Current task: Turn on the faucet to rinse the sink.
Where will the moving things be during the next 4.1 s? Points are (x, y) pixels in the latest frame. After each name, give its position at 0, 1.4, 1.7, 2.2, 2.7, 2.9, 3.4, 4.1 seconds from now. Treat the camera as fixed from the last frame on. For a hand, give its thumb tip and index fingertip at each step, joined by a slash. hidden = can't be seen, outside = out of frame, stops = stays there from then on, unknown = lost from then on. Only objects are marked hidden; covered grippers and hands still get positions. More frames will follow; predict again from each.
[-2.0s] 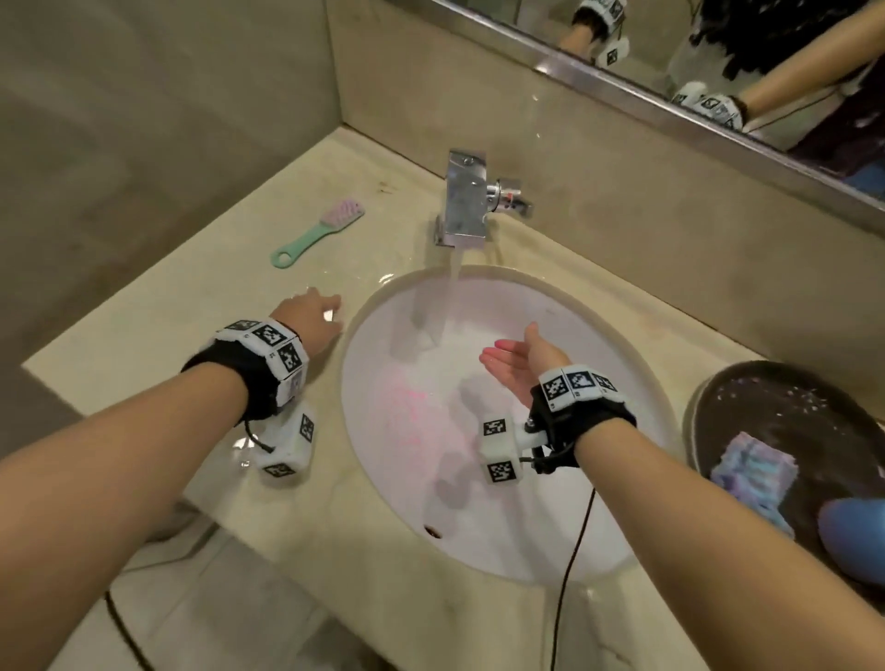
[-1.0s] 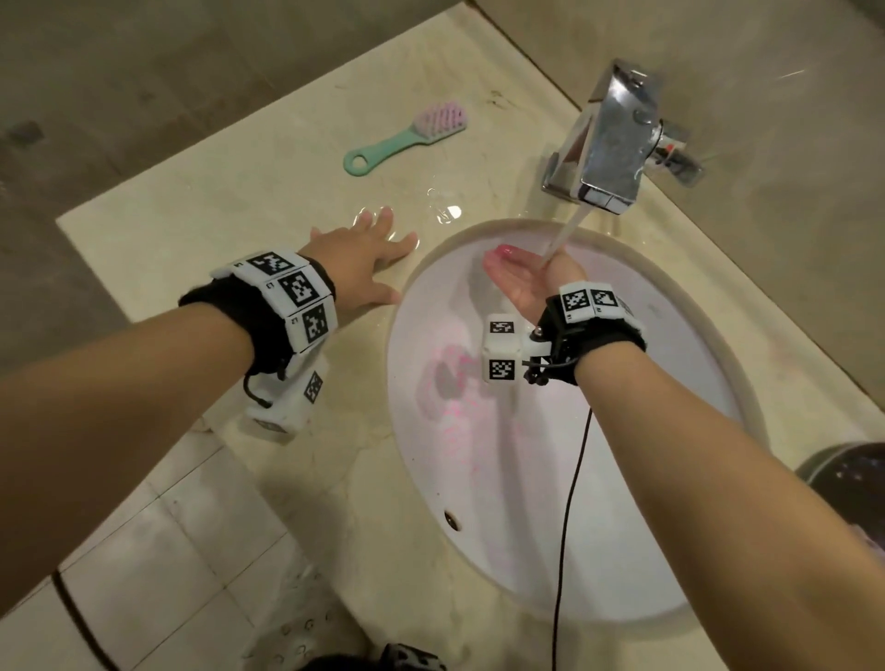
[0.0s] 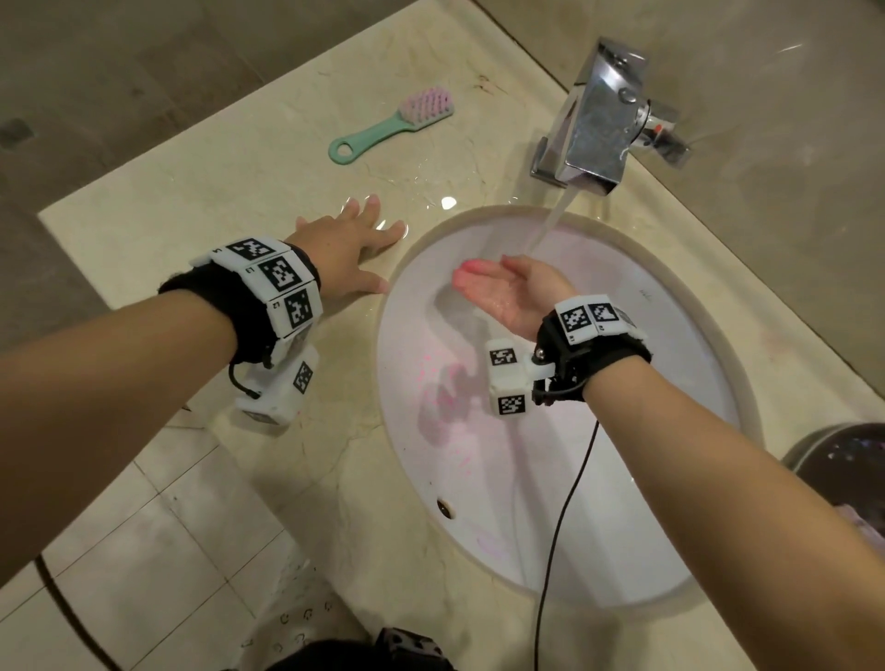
right hand: (496, 263)/(463, 273) (544, 249)/(526, 242) (436, 309)/(410, 331) (551, 258)/(516, 248) (425, 413)/(430, 452) (486, 328)/(477, 348) (489, 272)/(458, 281) (583, 342)/(539, 363)

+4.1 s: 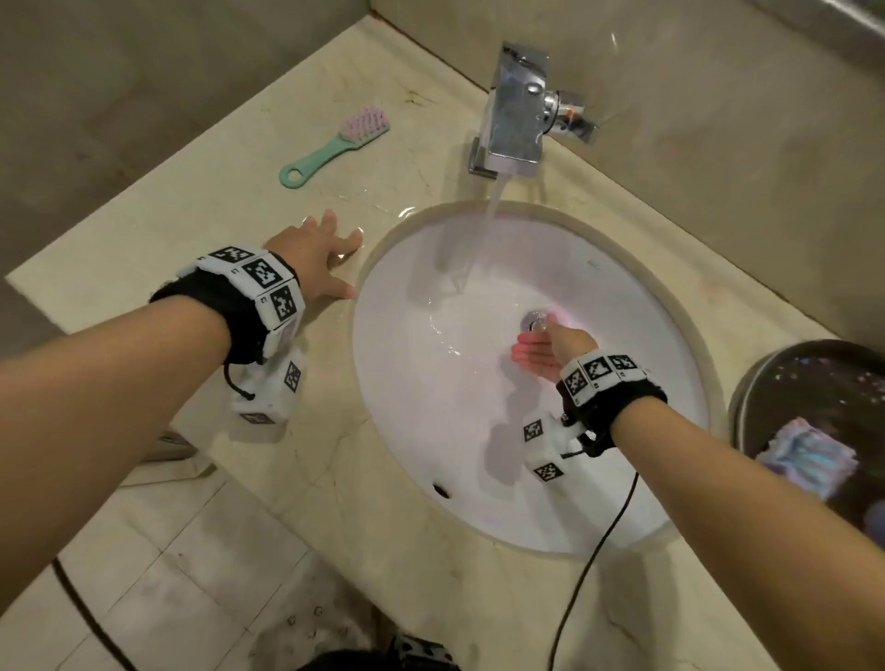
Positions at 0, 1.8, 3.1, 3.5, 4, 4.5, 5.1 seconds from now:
left hand: (354, 291)/(360, 230) (511, 196)/(532, 220) (525, 432)/(500, 453) (517, 245)/(516, 243) (528, 445)/(505, 472) (519, 318)/(512, 347) (525, 263)/(542, 285)
right hand: (546, 316)/(509, 342) (647, 380)/(591, 367) (737, 537)/(672, 496) (712, 511)/(650, 476) (719, 543)/(654, 502) (709, 538)/(647, 499) (702, 529)/(639, 492)

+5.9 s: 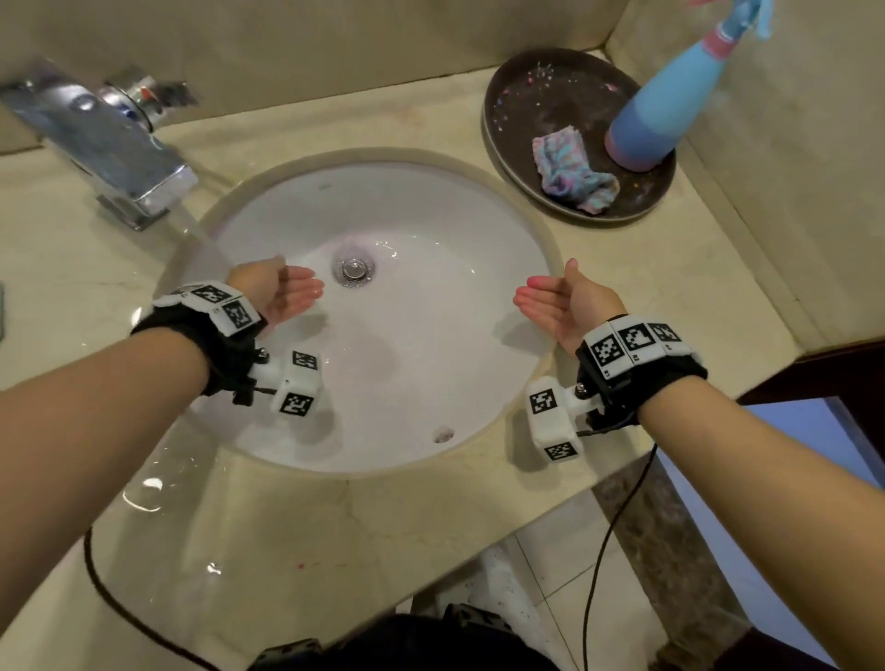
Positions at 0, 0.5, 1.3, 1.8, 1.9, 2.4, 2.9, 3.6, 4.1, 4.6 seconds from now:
left hand: (279, 256)/(311, 274) (280, 253)/(288, 254) (326, 277)/(338, 298) (120, 262)/(145, 268) (105, 273)/(103, 257) (142, 294)/(118, 250) (144, 299)/(120, 250) (147, 299)/(121, 250) (144, 300)/(120, 252) (134, 252)/(144, 250)
right hand: (568, 260)/(525, 284) (554, 238)/(515, 266) (554, 237)/(516, 265) (295, 228)/(268, 263) (258, 229)/(232, 264) (239, 245)/(208, 259) (238, 220)/(206, 238) (236, 276)/(205, 309) (342, 179)/(327, 191) (417, 208)/(395, 223)

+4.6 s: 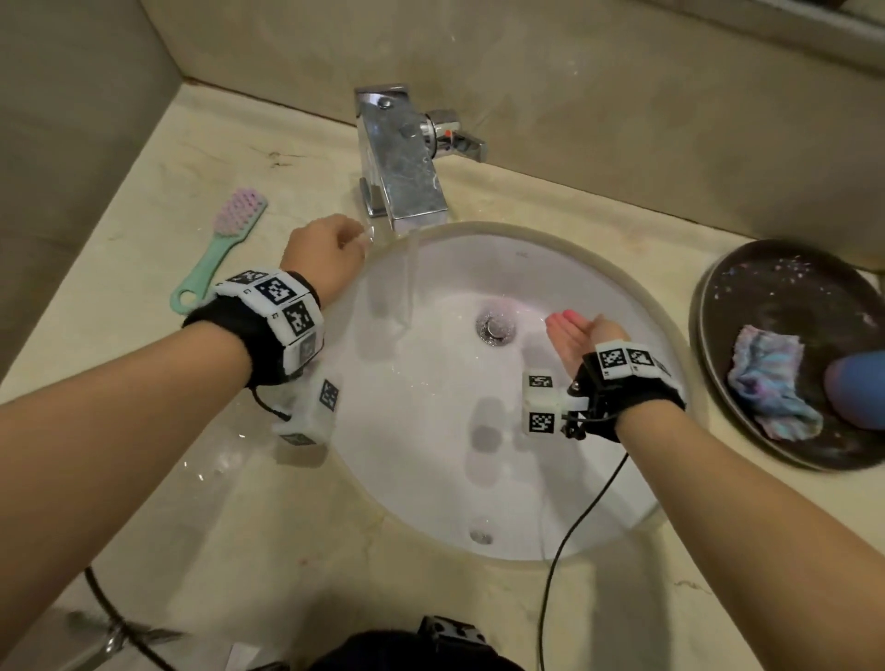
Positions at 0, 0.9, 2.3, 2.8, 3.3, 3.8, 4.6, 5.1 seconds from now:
left hand: (361, 234)/(366, 235) (380, 235)/(415, 257) (278, 286)/(297, 277) (276, 319)/(295, 310) (283, 351)/(301, 337) (292, 377)/(304, 357) stops
right hand: (590, 319)/(560, 316) (616, 343)/(576, 341) (423, 314)/(407, 326) (386, 446)/(403, 474) (435, 278)/(408, 293) (396, 403)/(397, 432) (445, 273)/(419, 286) (403, 316)/(389, 326)

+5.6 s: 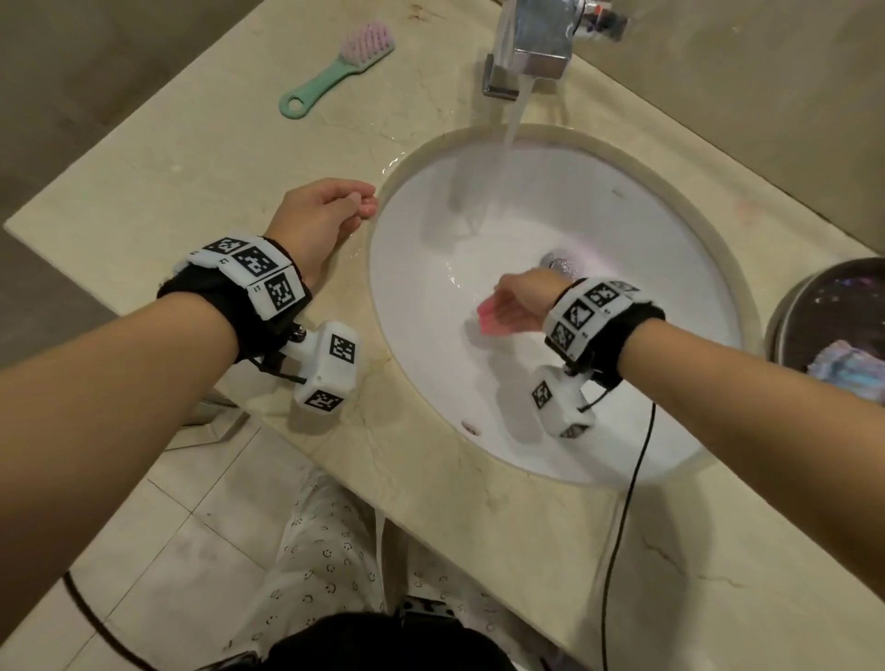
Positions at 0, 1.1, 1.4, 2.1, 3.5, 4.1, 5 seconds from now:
left hand: (356, 200)/(377, 191) (355, 199)/(373, 190) (359, 201)/(378, 195) (506, 124)/(504, 171) (527, 237)/(532, 266) (477, 263)/(478, 300) (499, 162)/(508, 153)
right hand: (498, 295)/(483, 313) (473, 380)/(467, 411) (520, 278)/(498, 294) (647, 325)/(613, 323) (652, 324)/(614, 324) (633, 339)/(597, 347) (617, 295)/(582, 288)

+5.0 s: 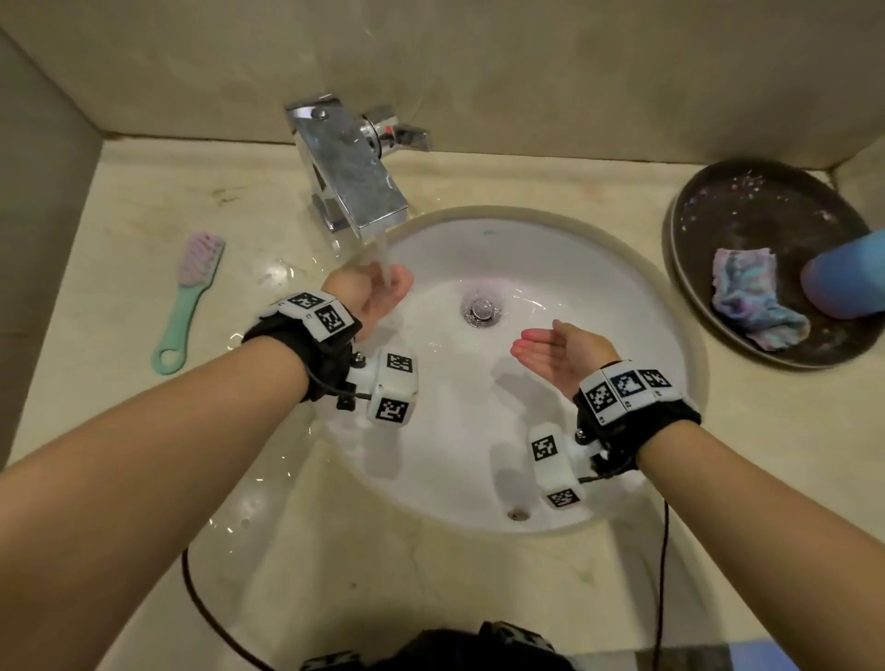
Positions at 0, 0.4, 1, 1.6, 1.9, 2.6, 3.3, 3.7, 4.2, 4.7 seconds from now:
left hand: (384, 275)/(388, 268) (411, 269)/(433, 275) (484, 401)/(486, 416) (368, 260)/(397, 289) (385, 239)/(417, 248) (386, 250)/(397, 259) (283, 313)/(298, 312) (288, 313)/(303, 316) (322, 269)/(343, 277) (349, 253)/(369, 262)
right hand: (550, 322)/(523, 338) (580, 332)/(553, 351) (593, 355)/(574, 383) (583, 327)/(553, 343) (573, 331)/(545, 344) (549, 312)/(522, 328) (363, 316)/(349, 340) (451, 300)/(441, 313) (445, 166)/(426, 152) (432, 139)/(413, 138)

